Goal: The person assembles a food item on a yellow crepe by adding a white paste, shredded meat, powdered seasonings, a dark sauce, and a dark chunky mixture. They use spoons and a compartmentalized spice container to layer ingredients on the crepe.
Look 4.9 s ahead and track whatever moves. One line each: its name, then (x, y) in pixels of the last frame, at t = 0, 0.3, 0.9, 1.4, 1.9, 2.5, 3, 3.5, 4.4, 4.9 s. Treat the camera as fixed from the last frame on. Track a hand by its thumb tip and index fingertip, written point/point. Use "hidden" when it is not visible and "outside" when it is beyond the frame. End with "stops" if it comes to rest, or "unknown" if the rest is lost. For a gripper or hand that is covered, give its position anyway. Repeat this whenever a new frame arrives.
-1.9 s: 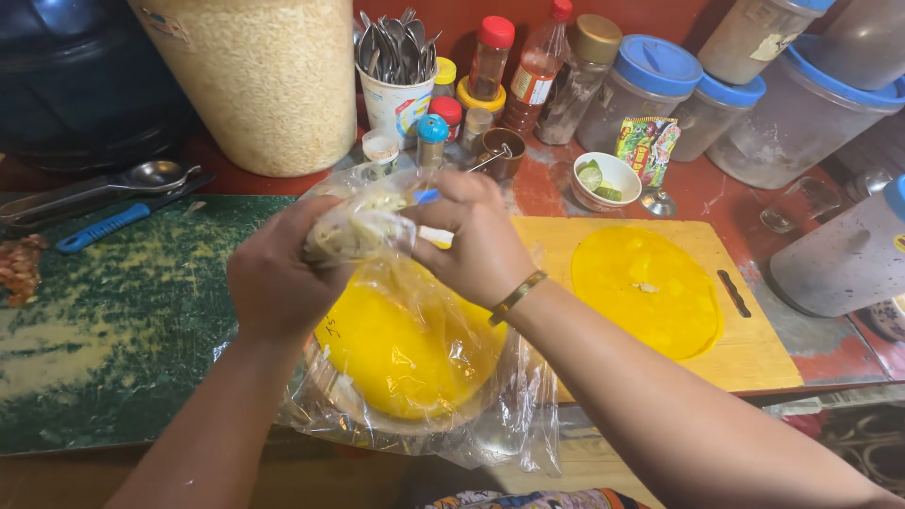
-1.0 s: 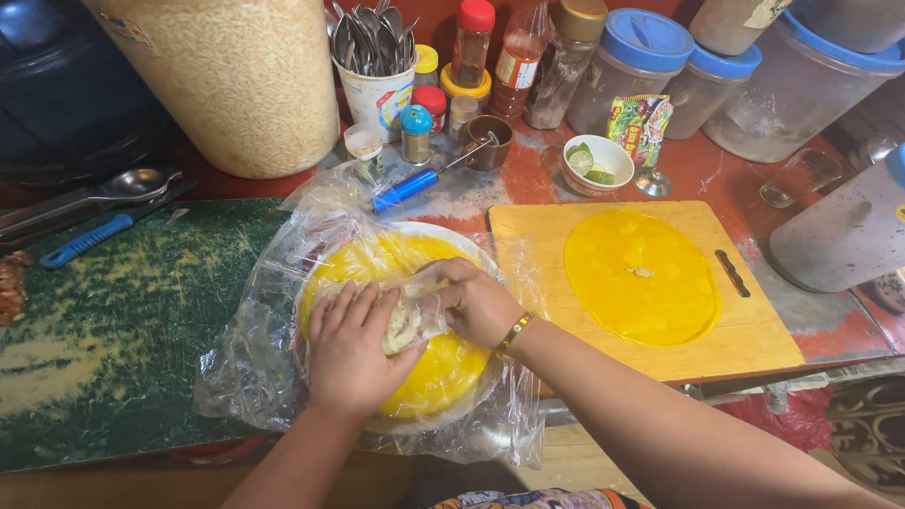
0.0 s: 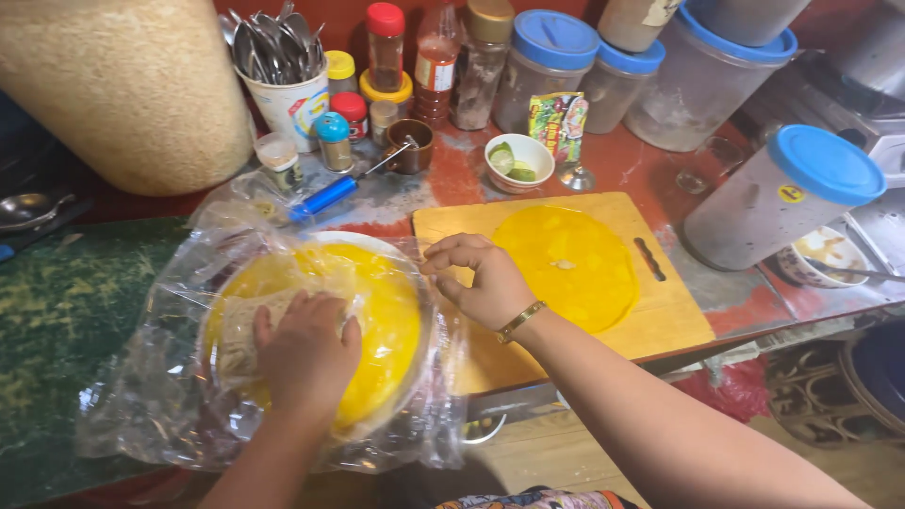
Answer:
small clear plastic bag of white paste: (269, 328) (264, 335) (220, 312) stops
round red container: (149, 480) (149, 480) (149, 480) (149, 480) (149, 480) (16, 476) (47, 467) (98, 429) outside outside
blue compartmented spice container: hidden hidden (211, 473) (211, 473) (211, 473) outside outside outside outside outside
round blue lid: hidden hidden hidden hidden (145, 492) (110, 495) outside outside outside outside
left hand: (350, 323)/(338, 304) (370, 335)/(344, 302) (449, 428)/(436, 401) (241, 490)/(242, 480) (83, 505)/(105, 499) (50, 502)/(96, 484) outside outside outside outside
right hand: (441, 286)/(426, 276) (516, 307)/(524, 301) (497, 438)/(477, 436) (314, 472)/(304, 464) (167, 434)/(168, 443) (176, 415)/(185, 429) (181, 413)/(181, 416) (186, 397)/(196, 399) outside (74, 470)/(91, 447)

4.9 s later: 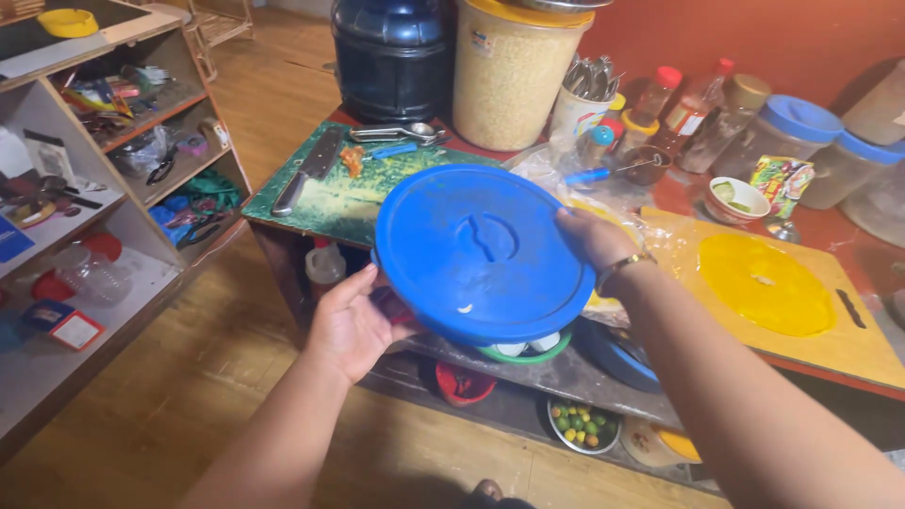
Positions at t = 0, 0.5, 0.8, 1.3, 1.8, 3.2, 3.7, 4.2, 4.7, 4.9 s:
blue compartmented spice container: (478, 271) (539, 223) (529, 211) (508, 156) (460, 161) (438, 175) (451, 186) (442, 167) (459, 126) (515, 153)
round blue lid: (485, 247) (546, 197) (533, 191) (510, 147) (478, 144) (459, 154) (464, 166) (460, 63) (578, 207) (600, 208)
small red-handled spice spoon: hidden hidden hidden hidden hidden hidden hidden (478, 169) (507, 125) (559, 143)
left hand: (370, 266)/(395, 270) (440, 212)/(446, 220) (435, 182)/(484, 169) (426, 174)/(461, 159) (409, 165)/(438, 155) (406, 163)/(425, 167) (410, 181)/(420, 177) (389, 186)/(405, 177) (389, 119)/(423, 119) (446, 122)/(480, 125)
right hand: (558, 211)/(542, 215) (602, 162)/(581, 167) (577, 145)/(565, 150) (471, 196)/(475, 170) (453, 172)/(456, 156) (426, 168)/(438, 160) (421, 186)/(431, 177) (473, 88)/(491, 84) (665, 224)/(655, 238) (674, 230)/(688, 236)

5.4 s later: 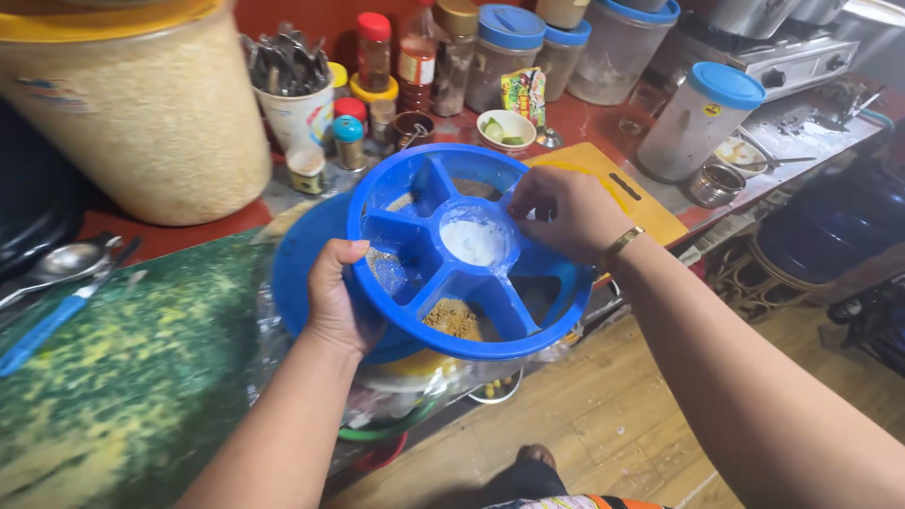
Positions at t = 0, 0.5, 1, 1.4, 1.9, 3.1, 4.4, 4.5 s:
blue compartmented spice container: (471, 249) (579, 204) (610, 199) (612, 191) (610, 187) (579, 203) (526, 212) (526, 212)
small red-handled spice spoon: (487, 194) (631, 168) (643, 156) (634, 161) (629, 159) (607, 164) (582, 187) (584, 183)
left hand: (356, 242)/(396, 224) (497, 217)/(514, 207) (540, 215)/(551, 212) (548, 217)/(555, 202) (554, 210)/(552, 190) (531, 225)/(524, 204) (484, 245)/(471, 219) (483, 245)/(472, 219)
right hand: (521, 226)/(514, 205) (649, 165)/(650, 154) (653, 159)/(659, 150) (653, 161)/(655, 151) (647, 159)/(648, 150) (633, 155)/(631, 157) (597, 184)/(599, 179) (600, 179)/(601, 176)

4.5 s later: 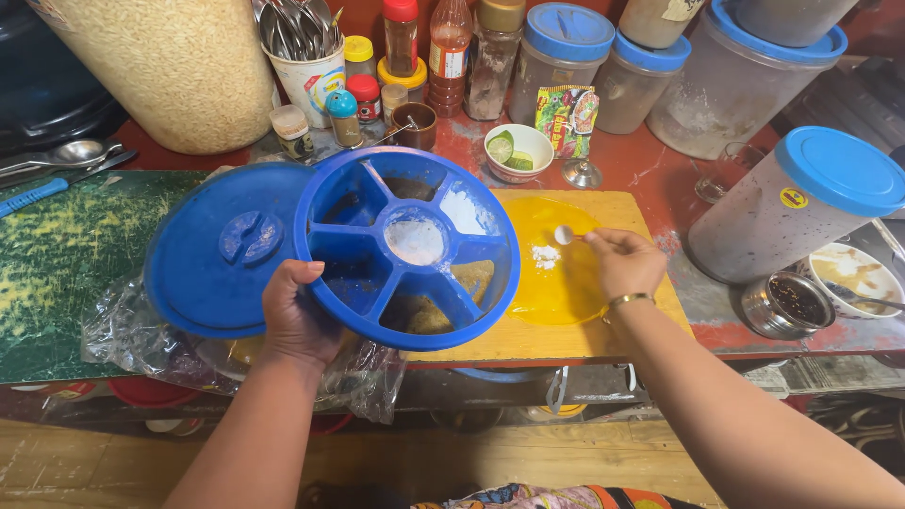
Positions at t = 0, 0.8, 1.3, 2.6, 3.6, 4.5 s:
blue compartmented spice container: (410, 245) (442, 237) (454, 212) (435, 212) (414, 217) (484, 250)
small red-handled spice spoon: (570, 236) (522, 207) (458, 274) (511, 243) (553, 245) (507, 175)
left hand: (312, 264)/(347, 233) (343, 254)/(379, 223) (367, 233)/(398, 200) (355, 232)/(377, 203) (329, 241)/(356, 212) (386, 259)/(421, 228)
right hand: (590, 237)/(596, 234) (555, 222)/(548, 205) (488, 281)/(483, 267) (554, 238)/(551, 229) (587, 255)/(578, 246) (537, 164)/(539, 156)

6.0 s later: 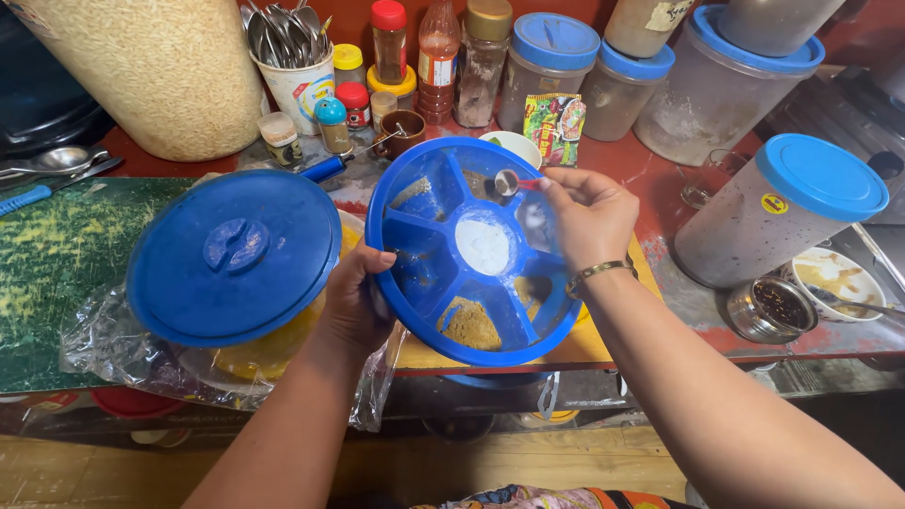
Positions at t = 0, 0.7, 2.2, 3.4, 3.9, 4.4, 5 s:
blue compartmented spice container: (479, 250) (479, 250) (479, 246) (434, 239) (380, 230) (388, 231) (409, 242)
small red-handled spice spoon: (515, 182) (514, 183) (522, 174) (569, 167) (557, 241) (560, 235) (570, 204)
left hand: (385, 255)/(419, 228) (387, 253)/(420, 226) (386, 251)/(418, 223) (337, 252)/(373, 229) (278, 254)/(309, 218) (286, 256)/(319, 222) (307, 262)/(346, 231)
right hand: (543, 182)/(545, 176) (546, 181)/(549, 175) (549, 177)/(551, 171) (599, 181)/(604, 175) (580, 243)/(582, 240) (580, 242)/(583, 238) (597, 209)/(603, 205)

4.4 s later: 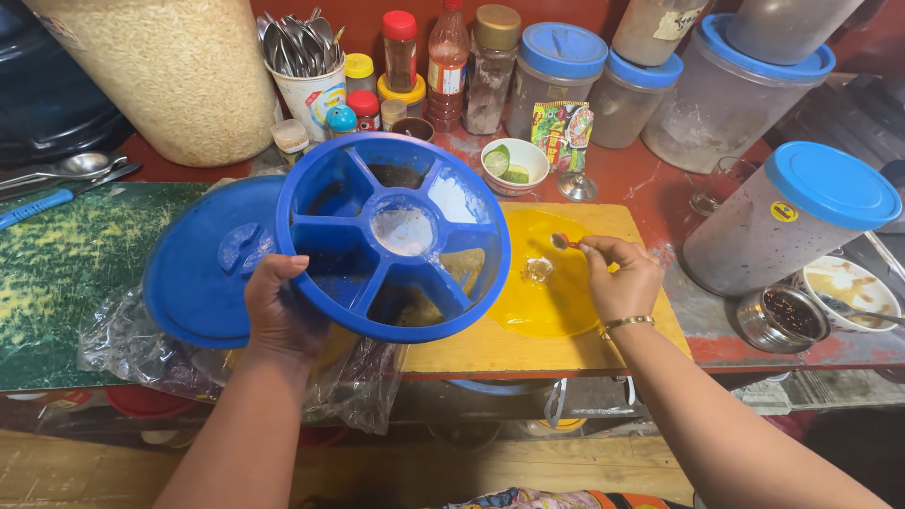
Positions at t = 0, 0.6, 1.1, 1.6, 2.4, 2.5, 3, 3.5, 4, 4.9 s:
blue compartmented spice container: (396, 235) (416, 246) (417, 248) (442, 258) (290, 282) (207, 302) outside outside outside (3, 418)
round blue lid: (238, 259) (238, 259) (238, 259) (238, 259) (238, 259) (261, 250) (391, 204) (195, 238) (185, 292) (229, 305)
small red-handled spice spoon: (568, 242) (578, 211) (568, 242) (470, 166) (283, 218) (196, 236) outside hidden hidden hidden
left hand: (297, 257)/(329, 225) (316, 264)/(356, 234) (321, 268)/(360, 235) (342, 274)/(378, 250) (156, 334)/(207, 284) (54, 370)/(113, 312) outside outside outside outside
right hand: (588, 249)/(591, 245) (606, 216)/(611, 212) (590, 246)/(594, 241) (508, 185)/(504, 177) (349, 192)/(337, 168) (359, 179)/(362, 166) (422, 188)/(434, 199) outside outside/(19, 255) (132, 281)/(164, 263)

